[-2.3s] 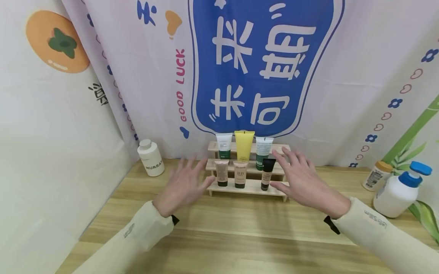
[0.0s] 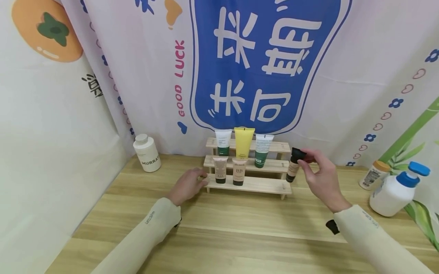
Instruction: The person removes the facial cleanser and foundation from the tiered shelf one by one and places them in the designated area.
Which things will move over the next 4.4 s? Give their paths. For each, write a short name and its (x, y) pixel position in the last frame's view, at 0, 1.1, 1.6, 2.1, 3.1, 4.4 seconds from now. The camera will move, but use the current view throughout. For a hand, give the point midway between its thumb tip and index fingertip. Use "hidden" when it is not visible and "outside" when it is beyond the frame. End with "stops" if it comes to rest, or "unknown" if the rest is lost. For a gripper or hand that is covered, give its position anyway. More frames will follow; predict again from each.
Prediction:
slim black and beige foundation tube: (294, 165) (298, 175) (295, 181) stops
right hand: (293, 157) (293, 161) (287, 167) (289, 167) (275, 155) (236, 165)

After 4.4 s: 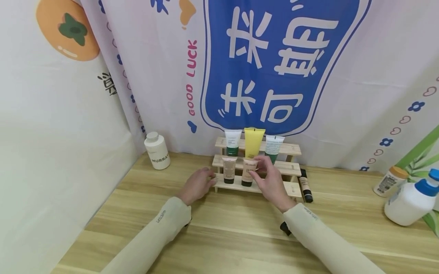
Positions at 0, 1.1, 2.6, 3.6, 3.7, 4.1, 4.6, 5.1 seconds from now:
beige BB cream tube with black cap: (248, 172) (282, 170) (315, 183) (315, 185) stops
right hand: (245, 165) (280, 161) (308, 171) (309, 178) (309, 179) (308, 179) (309, 175) (304, 154)

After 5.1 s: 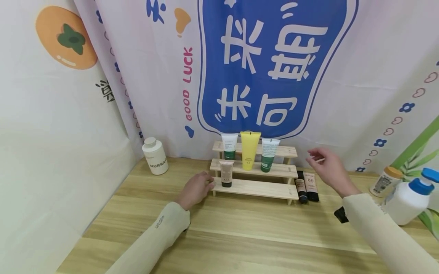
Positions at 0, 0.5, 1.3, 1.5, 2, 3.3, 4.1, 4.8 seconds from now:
pinkish foundation tube with black cap: (226, 174) (226, 174) (226, 174) (226, 174) (228, 175) (297, 168) (325, 183) (324, 188)
right hand: (300, 156) (271, 161) (227, 169) (224, 169) (225, 170) (293, 159) (320, 167) (317, 173)

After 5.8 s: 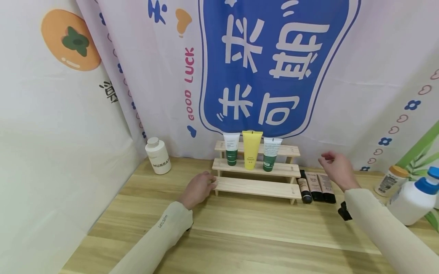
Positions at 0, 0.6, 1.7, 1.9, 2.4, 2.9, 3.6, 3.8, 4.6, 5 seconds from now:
white and green cleanser tube with dense print: (271, 154) (271, 154) (285, 158) (298, 161) (316, 195) (317, 221) (316, 228) (317, 229) (314, 228) (314, 228)
right hand: (313, 157) (278, 145) (284, 149) (298, 154) (312, 179) (306, 200) (306, 210) (304, 213) (292, 180) (261, 152)

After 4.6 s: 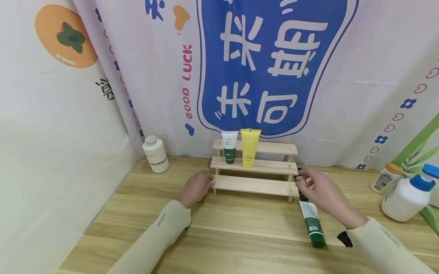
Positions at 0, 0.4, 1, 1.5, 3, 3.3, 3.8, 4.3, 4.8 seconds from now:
yellow cleanser tube: (250, 148) (250, 148) (249, 148) (250, 148) (340, 227) (335, 229) (332, 225) (330, 226) (332, 221)
right hand: (290, 178) (259, 151) (244, 136) (245, 139) (325, 203) (321, 205) (319, 204) (320, 206) (314, 195)

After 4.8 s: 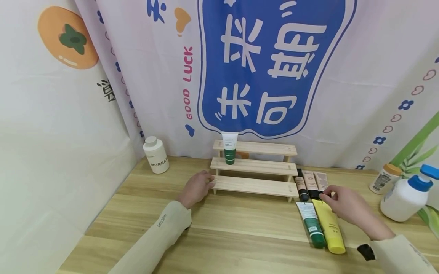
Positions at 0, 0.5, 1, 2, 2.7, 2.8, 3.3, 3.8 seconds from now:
white and green cleanser tube with plain top: (230, 148) (230, 148) (230, 148) (242, 151) (308, 168) (319, 173) (353, 215) (349, 227)
right hand: (313, 195) (276, 170) (236, 145) (238, 142) (305, 153) (317, 158) (343, 195) (340, 207)

